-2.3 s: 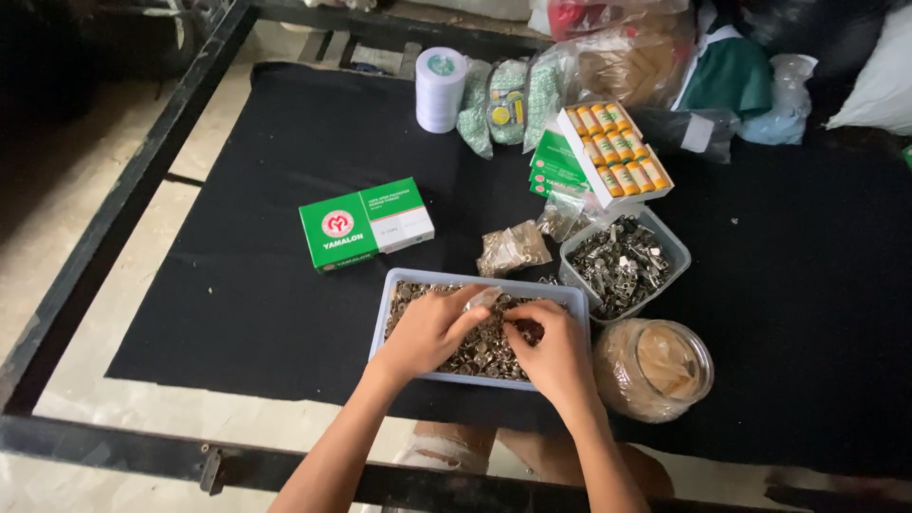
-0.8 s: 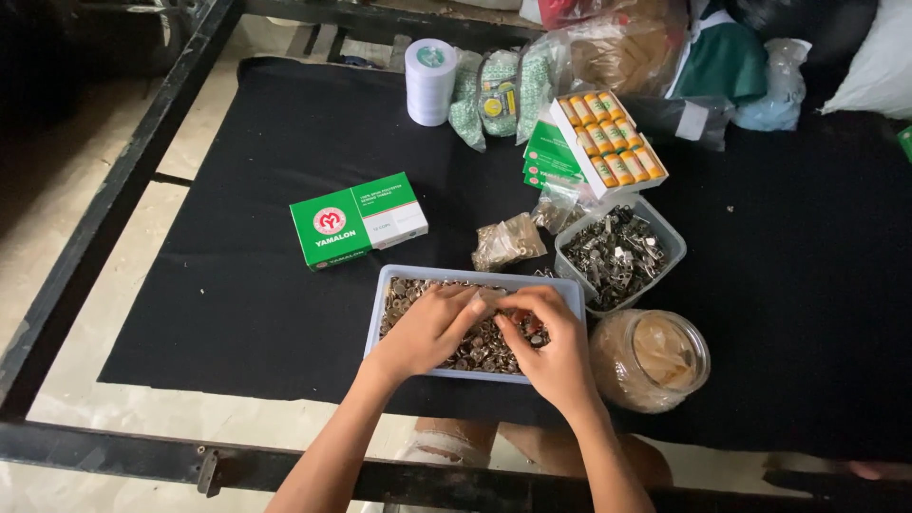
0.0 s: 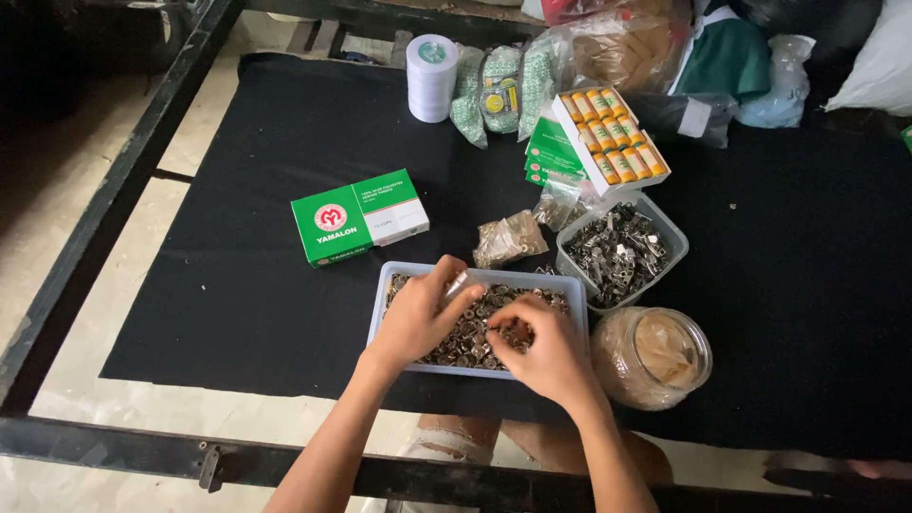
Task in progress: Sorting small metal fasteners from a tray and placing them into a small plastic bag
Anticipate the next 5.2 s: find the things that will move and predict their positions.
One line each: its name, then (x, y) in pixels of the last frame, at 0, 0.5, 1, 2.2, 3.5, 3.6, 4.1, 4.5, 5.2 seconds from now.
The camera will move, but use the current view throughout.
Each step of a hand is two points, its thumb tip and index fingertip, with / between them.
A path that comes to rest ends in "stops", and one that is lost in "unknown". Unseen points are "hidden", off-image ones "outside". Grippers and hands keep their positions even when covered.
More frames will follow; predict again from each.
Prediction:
small clear plastic bag: (456, 284) (482, 304) (480, 301) (478, 294) (476, 306) (476, 308) (474, 308) (469, 300) (477, 307)
left hand: (481, 294)/(467, 283) (500, 327)/(481, 295) (495, 319)/(483, 299) (476, 291)/(468, 304) (483, 319)/(490, 307) (486, 321)/(492, 309) (484, 317)/(488, 311) (484, 307)/(490, 297) (491, 324)/(490, 307)
right hand: (489, 333)/(491, 328) (510, 304)/(509, 303) (505, 310)/(496, 311) (497, 320)/(495, 307) (499, 320)/(494, 296) (500, 316)/(493, 296) (497, 317)/(491, 305) (501, 321)/(501, 297) (506, 325)/(514, 291)

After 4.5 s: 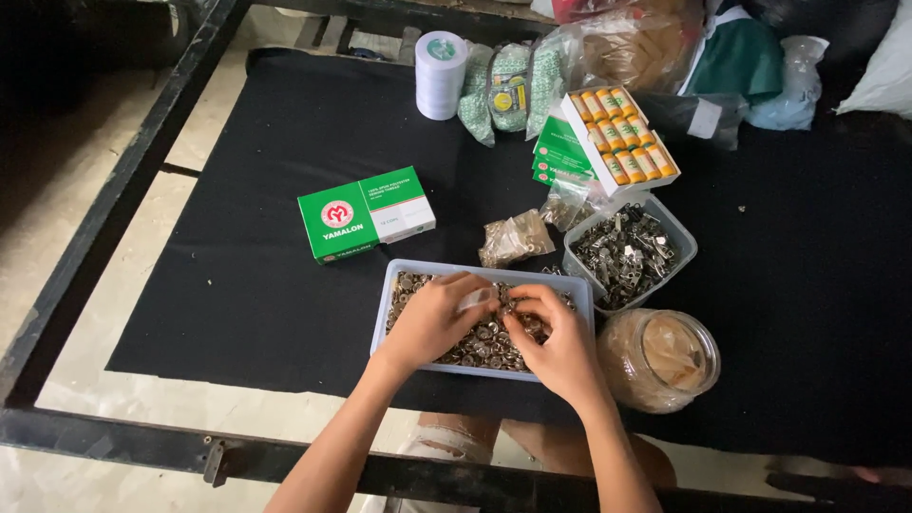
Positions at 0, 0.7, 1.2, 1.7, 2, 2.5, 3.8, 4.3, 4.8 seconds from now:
left hand: (491, 305)/(497, 296) (498, 323)/(497, 306) (500, 327)/(500, 312) (495, 320)/(497, 312) (498, 320)/(496, 311) (492, 306)/(482, 296) (494, 303)/(502, 291) (493, 319)/(497, 298) (484, 304)/(495, 300)
right hand: (507, 320)/(508, 296) (513, 324)/(521, 290) (517, 315)/(524, 292) (511, 328)/(516, 301) (512, 323)/(519, 303) (528, 313)/(520, 291) (500, 325)/(501, 296) (506, 324)/(501, 298) (517, 305)/(504, 289)

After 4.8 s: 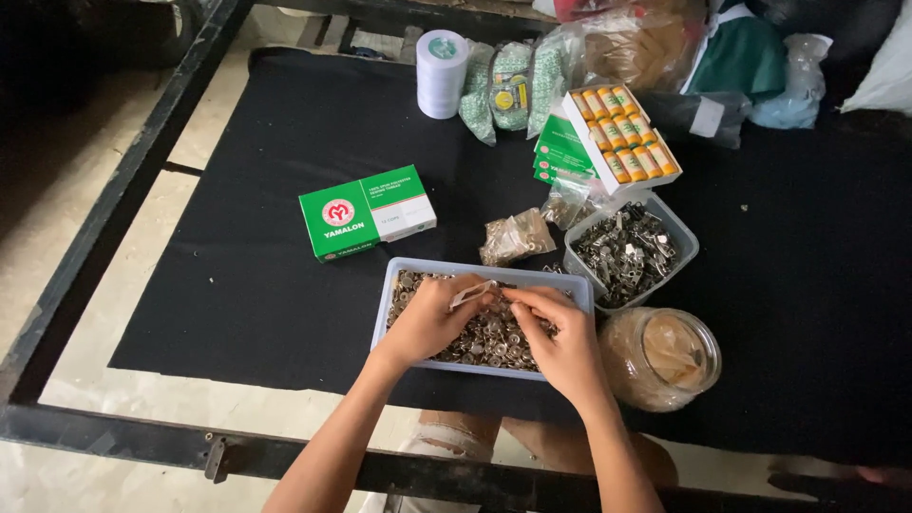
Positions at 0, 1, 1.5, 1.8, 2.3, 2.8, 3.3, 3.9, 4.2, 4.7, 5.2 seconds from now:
small clear plastic bag: (470, 294) (472, 300) (483, 319) (488, 310) (470, 291) (472, 277) (448, 264) (453, 280) (453, 279) (480, 277) (480, 289)
left hand: (484, 301)/(495, 298) (492, 313)/(500, 298) (508, 327)/(495, 319) (514, 326)/(498, 304) (491, 296)/(476, 289) (490, 287)/(478, 276) (471, 279)/(457, 264) (464, 293)/(464, 267) (463, 296)/(461, 266) (495, 291)/(490, 274) (491, 310)/(497, 281)
right hand: (517, 302)/(503, 286) (512, 313)/(509, 299) (500, 321)/(501, 311) (512, 307)/(505, 301) (491, 317)/(497, 297) (485, 325)/(493, 297) (469, 326)/(480, 290) (483, 327)/(488, 312) (478, 324)/(492, 307) (479, 311)/(498, 297) (501, 308)/(497, 296)

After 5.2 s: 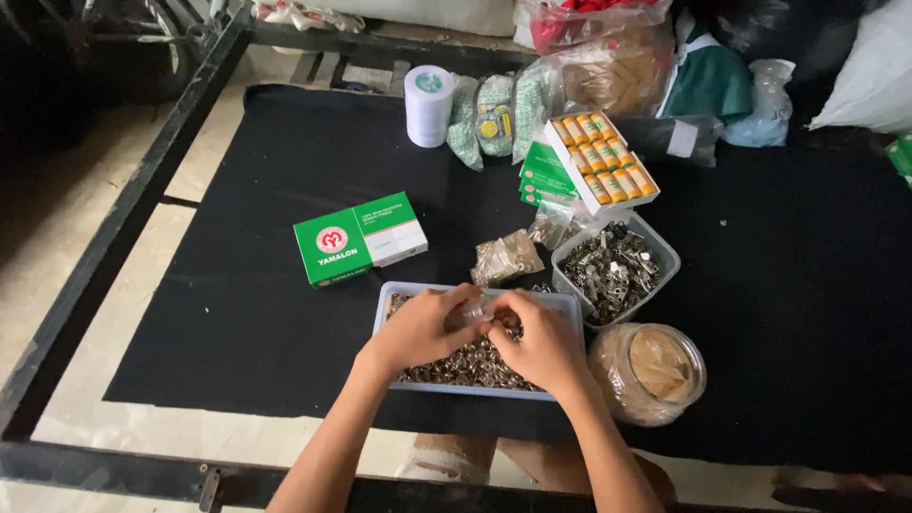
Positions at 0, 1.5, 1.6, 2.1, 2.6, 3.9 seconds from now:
small clear plastic bag: (470, 311) (468, 300) (470, 297) (472, 294) (460, 299) (455, 327)
left hand: (481, 331)/(486, 303) (472, 316)/(481, 292) (470, 309)/(483, 286) (471, 292)/(484, 305) (477, 308)/(473, 314) (469, 380)/(473, 312)
right hand: (491, 329)/(486, 317) (499, 323)/(494, 311) (490, 323)/(491, 310) (483, 327)/(486, 309) (465, 363)/(480, 321) (475, 383)/(484, 311)

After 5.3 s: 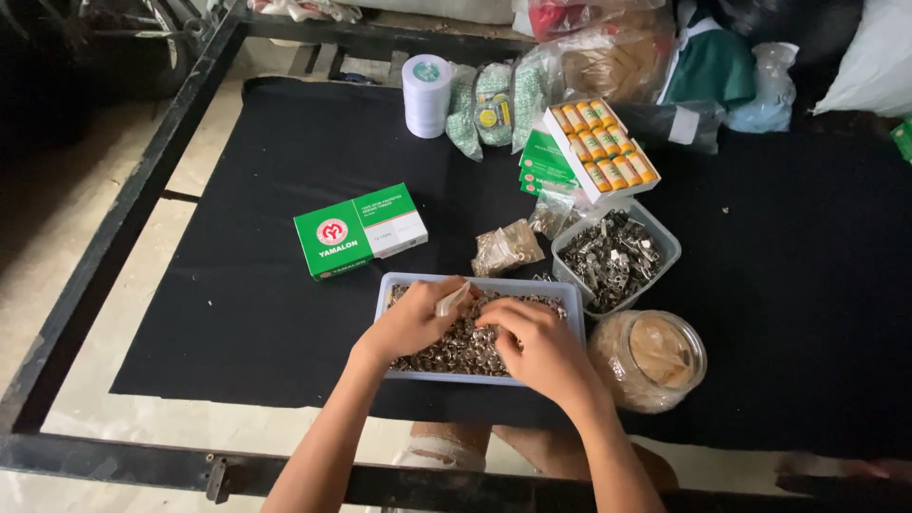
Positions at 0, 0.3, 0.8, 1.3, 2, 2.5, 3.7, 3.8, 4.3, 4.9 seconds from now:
left hand: (460, 307)/(472, 307) (473, 298)/(473, 306) (472, 293)/(455, 319) (481, 320)/(483, 299) (473, 307)/(474, 300) (470, 315)/(477, 285) (476, 327)/(481, 304) (478, 329)/(479, 304) (479, 318)/(482, 326) (477, 311)/(479, 321)
right hand: (506, 327)/(474, 321) (469, 369)/(495, 299) (470, 355)/(500, 295) (480, 334)/(494, 300) (468, 329)/(484, 295) (482, 329)/(477, 290) (488, 315)/(479, 300) stops

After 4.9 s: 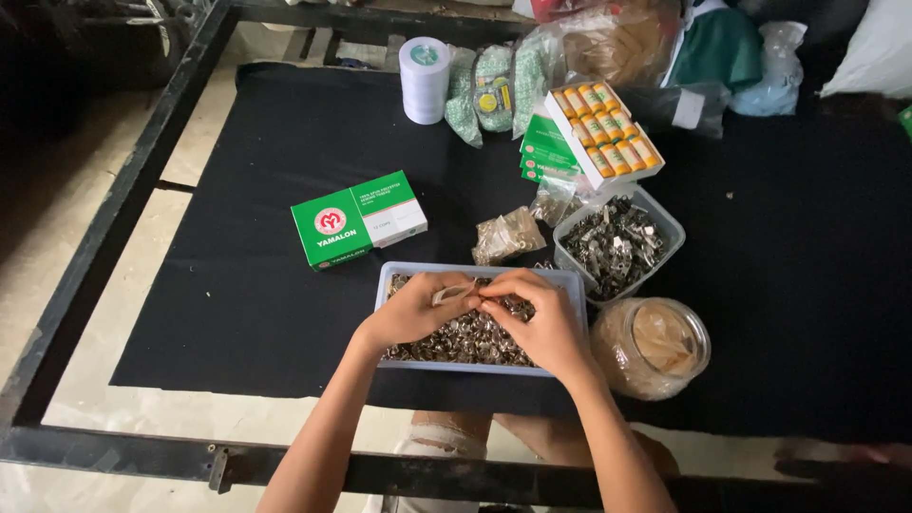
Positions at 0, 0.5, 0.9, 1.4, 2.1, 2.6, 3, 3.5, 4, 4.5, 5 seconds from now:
left hand: (480, 301)/(481, 310) (469, 290)/(480, 286) (469, 284)/(479, 284) (473, 300)/(469, 297) (476, 313)/(475, 294) (471, 309)/(477, 297) (487, 358)/(482, 296) (479, 323)/(480, 296) (491, 316)/(487, 297) (479, 308)/(481, 295) (477, 313)/(482, 296)
right hand: (485, 305)/(480, 293) (503, 299)/(496, 286) (496, 312)/(491, 302) (471, 357)/(485, 295) (508, 307)/(490, 281) (501, 308)/(488, 282) (508, 308)/(484, 306) (485, 347)/(495, 303) (500, 318)/(489, 294) (507, 319)/(490, 288) (503, 307)/(490, 289)

